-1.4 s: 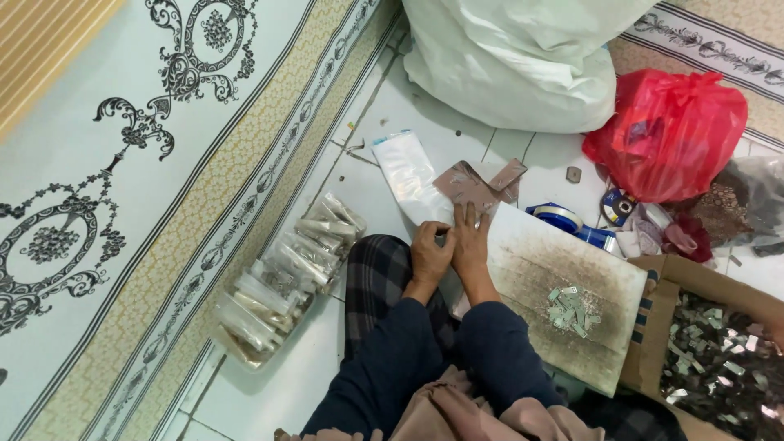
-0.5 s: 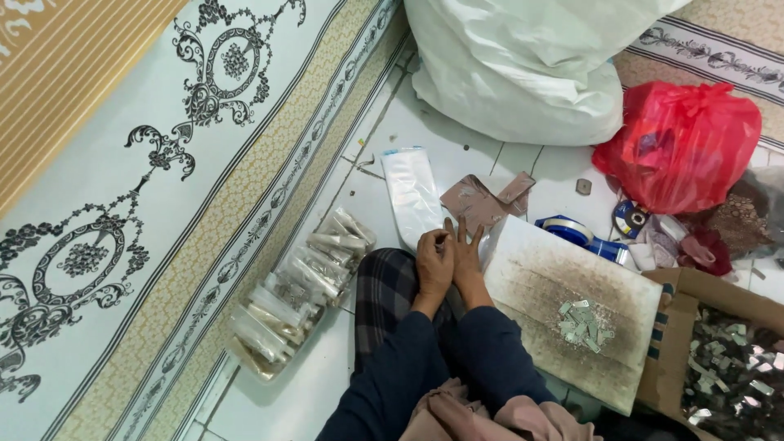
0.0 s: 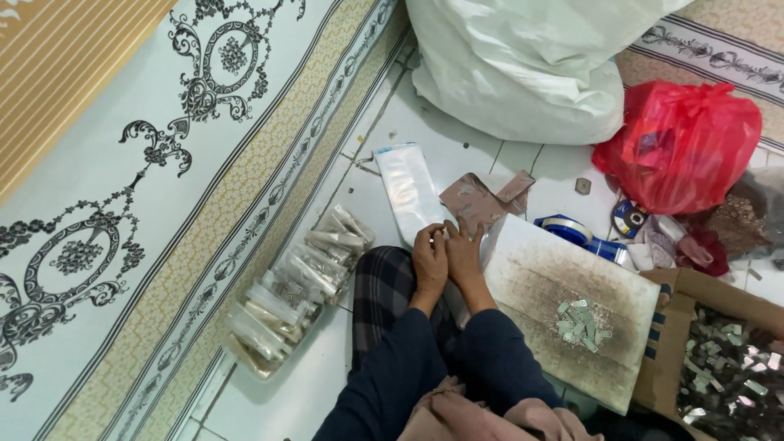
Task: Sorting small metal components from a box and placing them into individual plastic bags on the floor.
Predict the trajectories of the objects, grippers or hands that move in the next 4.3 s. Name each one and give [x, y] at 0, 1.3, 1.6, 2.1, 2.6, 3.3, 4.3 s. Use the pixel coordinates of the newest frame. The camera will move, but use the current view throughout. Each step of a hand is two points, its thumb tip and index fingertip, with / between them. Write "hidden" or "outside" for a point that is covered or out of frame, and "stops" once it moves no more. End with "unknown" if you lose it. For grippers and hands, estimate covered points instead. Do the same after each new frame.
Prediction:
clear plastic bag: [410, 194] [562, 300] [497, 231] [464, 299] [548, 299] [559, 297] [558, 296]
small bunch of metal plates: [579, 323] [579, 323] [579, 323] [579, 323] [579, 323] [579, 323] [570, 309]
left hand: [436, 232]/[442, 227] [493, 307]/[485, 302] [503, 294]/[487, 286] [535, 336]/[521, 328] [546, 295]/[553, 285] [562, 287]/[556, 284] [559, 297]/[556, 297]
right hand: [439, 247]/[441, 240] [637, 304]/[644, 293] [621, 306]/[616, 297] [532, 326]/[532, 316] [564, 300]/[586, 291] [599, 309]/[605, 308] [573, 295]/[577, 293]

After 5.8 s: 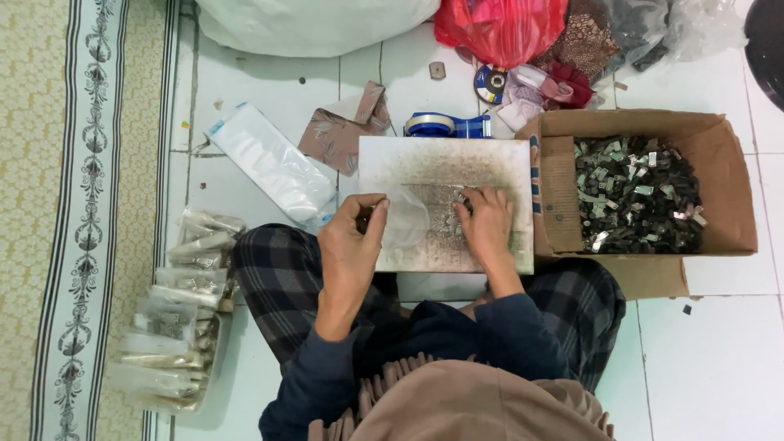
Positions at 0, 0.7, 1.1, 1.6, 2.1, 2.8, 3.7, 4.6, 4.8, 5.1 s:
clear plastic bag: [398, 218] [427, 210] [399, 215] [442, 219] [438, 209] [448, 217] [425, 195] [459, 212] [466, 212] [451, 204]
small bunch of metal plates: [463, 206] [452, 213] [412, 213] [356, 213] hidden hidden hidden [400, 207] [403, 207] hidden
left hand: [381, 203]/[382, 198] [428, 200]/[426, 198] [390, 197]/[395, 195] [450, 204]/[451, 202] [439, 196]/[438, 195] [452, 198]/[455, 195] [414, 173]/[418, 169] [469, 192]/[469, 190] [476, 193]/[474, 189] [445, 176]/[447, 175]
right hand: [454, 207]/[460, 195] [452, 211]/[459, 201] [459, 192]/[462, 177] [468, 208]/[469, 204] [456, 202]/[457, 190] [461, 218]/[466, 215] [456, 220]/[466, 199] [499, 216]/[504, 213] [485, 205]/[493, 199] [498, 191]/[503, 182]

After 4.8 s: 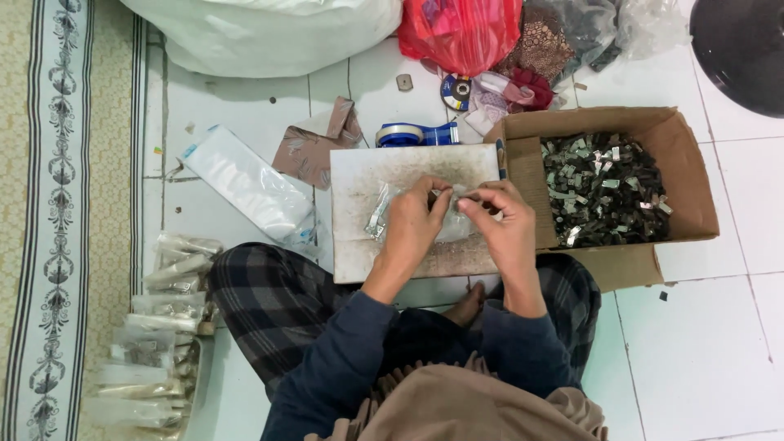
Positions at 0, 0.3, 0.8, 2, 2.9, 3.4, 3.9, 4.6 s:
clear plastic bag: [439, 213] [423, 206] [384, 201] [435, 209] [372, 198] [382, 206] [429, 217] [429, 208]
small bunch of metal plates: [379, 213] hidden hidden [365, 215] hidden hidden [361, 220] [358, 222]
left hand: [447, 194]/[445, 191] [415, 180]/[417, 178] [371, 178]/[376, 172] [451, 187]/[449, 184] [354, 179]/[359, 173] [371, 185]/[373, 179] [430, 197]/[430, 194] [420, 183]/[421, 182]
right hand: [456, 205]/[464, 199] [468, 191]/[473, 182] [440, 213]/[444, 209] [503, 196]/[508, 181] [438, 208]/[442, 203] [431, 231]/[429, 220] [420, 233]/[435, 228] [476, 194]/[475, 185]

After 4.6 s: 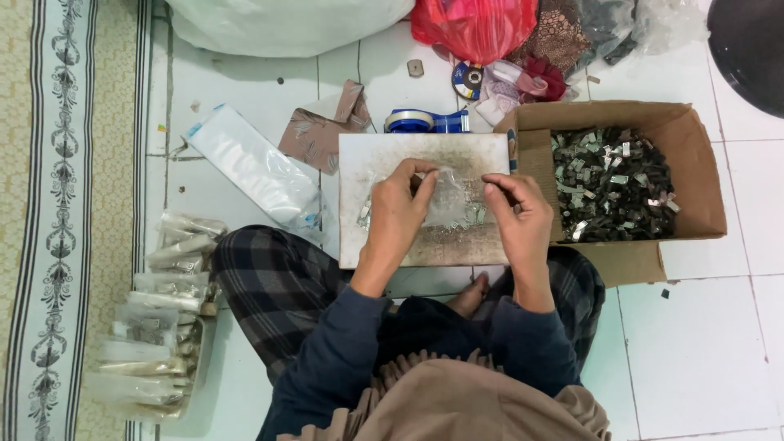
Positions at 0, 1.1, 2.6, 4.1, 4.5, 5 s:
clear plastic bag: [439, 200] [445, 201] [452, 204] [447, 206] [451, 208] [453, 220]
small bunch of metal plates: [365, 211] [376, 206] [383, 210] [381, 210] [383, 212] [386, 222]
left hand: [430, 174]/[432, 172] [447, 178]/[448, 175] [458, 179]/[457, 178] [456, 184]/[455, 181] [457, 184]/[457, 181] [457, 197]/[455, 192]
right hand: [486, 188]/[486, 178] [474, 209]/[479, 202] [496, 202]/[503, 190] [474, 197]/[475, 184] [465, 221]/[472, 213] [477, 218]/[478, 211]

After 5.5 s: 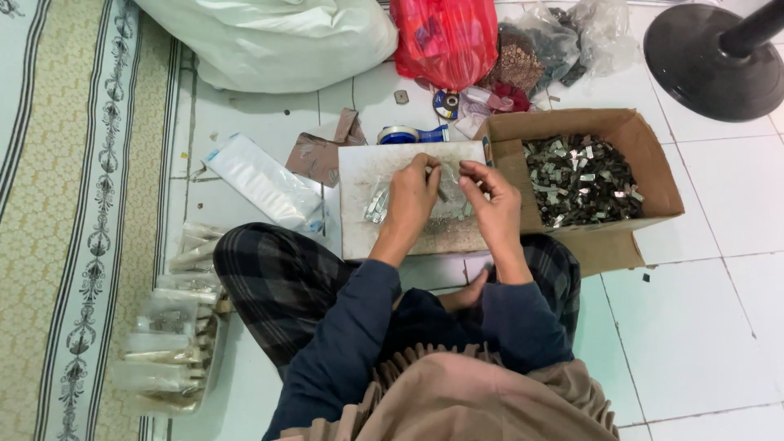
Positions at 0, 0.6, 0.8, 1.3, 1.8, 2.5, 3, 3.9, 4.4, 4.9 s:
clear plastic bag: [431, 194] [427, 194] [428, 192] [427, 187] [425, 167] [424, 161] [428, 164] [402, 169] [402, 182] [407, 187]
small bunch of metal plates: [375, 206] [372, 210] [370, 211] [368, 204] hidden hidden hidden hidden [396, 208] [399, 210]
left hand: [436, 171]/[436, 169] [422, 168]/[422, 166] [424, 172]/[424, 169] [424, 166]/[425, 163] [419, 145]/[421, 143] [418, 142]/[419, 142] [423, 143]/[424, 143] [408, 134]/[413, 130] [362, 187]/[364, 175] [389, 212]/[388, 209]
right hand: [458, 181]/[462, 163] [455, 216]/[461, 212] [454, 215]/[461, 211] [482, 190]/[484, 186] [473, 188]/[480, 189] [459, 214]/[467, 213] [456, 214]/[459, 207] [400, 189]/[405, 156] [409, 170]/[416, 158] [403, 182]/[409, 169]

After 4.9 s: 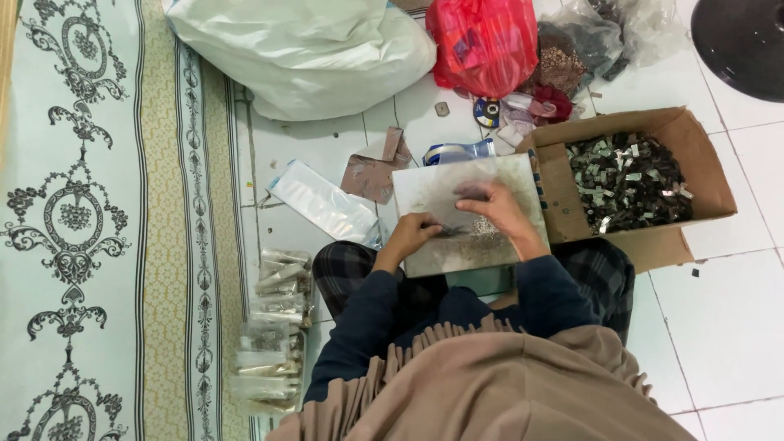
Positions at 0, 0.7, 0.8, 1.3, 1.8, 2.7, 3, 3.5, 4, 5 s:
clear plastic bag: [458, 208] [445, 210] [447, 224] [445, 222] [447, 221] [445, 224] [445, 220] [443, 215] [443, 211] [444, 204]
small bunch of metal plates: [451, 230] [443, 188] [445, 192] stops
left hand: [441, 230]/[438, 227] [425, 223]/[437, 211] [422, 239]/[435, 228] [435, 256]/[438, 252] [437, 254]/[439, 250] [434, 261]/[441, 253] [437, 257]/[440, 252] [439, 236]/[428, 222] [443, 247]/[443, 228] [434, 217]/[432, 214]
right hand: [455, 208]/[460, 194] [456, 234]/[454, 225] [460, 248]/[449, 242] [459, 252]/[458, 253] [466, 236]/[466, 232] [455, 228]/[437, 210] [475, 233]/[449, 213] [454, 230]/[458, 228] [448, 215]/[465, 207] [457, 216]/[456, 211]

